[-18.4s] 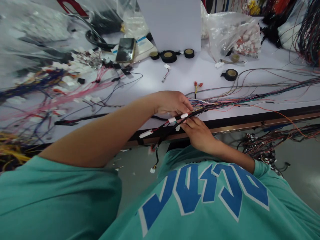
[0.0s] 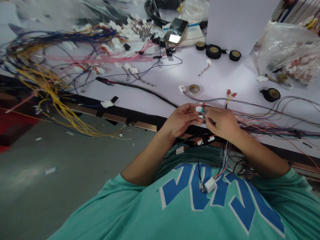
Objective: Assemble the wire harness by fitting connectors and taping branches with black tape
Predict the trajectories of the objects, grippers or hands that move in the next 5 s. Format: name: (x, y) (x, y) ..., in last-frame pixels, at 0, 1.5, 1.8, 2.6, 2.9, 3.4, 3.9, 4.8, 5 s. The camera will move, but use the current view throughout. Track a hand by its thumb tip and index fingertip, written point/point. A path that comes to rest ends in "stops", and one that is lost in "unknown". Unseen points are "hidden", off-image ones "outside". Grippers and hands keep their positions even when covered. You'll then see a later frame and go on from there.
left hand: (203, 115)/(200, 108) (199, 122)/(187, 103) (206, 115)/(201, 102) (217, 97)/(216, 86) (220, 120)/(215, 118) (229, 141)/(223, 147) (216, 122)/(214, 124) (213, 106)/(211, 96) (213, 105)/(205, 106)
right hand: (207, 118)/(206, 123) (217, 104)/(213, 97) (215, 108)/(214, 106) (219, 117)/(214, 108) (216, 107)/(217, 105) (218, 97)/(220, 99) (224, 95)/(225, 97) (215, 108)/(217, 116) (213, 110)/(220, 118)

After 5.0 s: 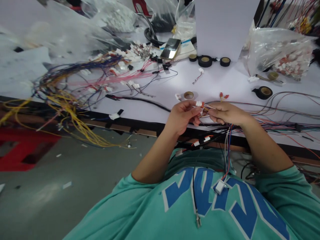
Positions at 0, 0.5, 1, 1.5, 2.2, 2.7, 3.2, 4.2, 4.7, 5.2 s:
left hand: (204, 107)/(198, 109) (202, 106)/(198, 106) (202, 110)/(200, 108) (203, 111)/(199, 109) (206, 105)/(207, 101) (215, 112)/(207, 105) (232, 109)/(228, 112) (241, 119)/(235, 124) (238, 117)/(233, 121) (235, 113)/(230, 116)
right hand: (205, 112)/(213, 119) (204, 115)/(210, 121) (204, 117)/(211, 123) (203, 112)/(207, 122) (208, 111)/(209, 116) (213, 103)/(217, 105) (216, 101)/(216, 106) (244, 110)/(225, 98) (243, 105)/(232, 97) (236, 95)/(228, 92)

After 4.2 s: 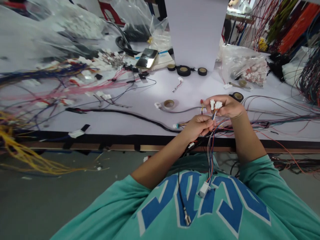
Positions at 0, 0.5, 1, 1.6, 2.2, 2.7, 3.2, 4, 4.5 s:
black tape roll: (238, 97) (238, 97) (238, 97) (238, 97) (229, 105) (219, 115) (217, 119) stops
left hand: (218, 121)/(215, 126) (215, 120)/(213, 124) (212, 117)/(210, 120) (213, 118)/(206, 119) (213, 116)/(204, 118) (213, 118)/(205, 119) (214, 120)/(207, 119) (213, 123)/(208, 121) (210, 122)/(206, 119)
right hand: (219, 113)/(203, 104) (217, 109)/(209, 103) (212, 101)/(205, 98) (213, 99)/(206, 98) unknown

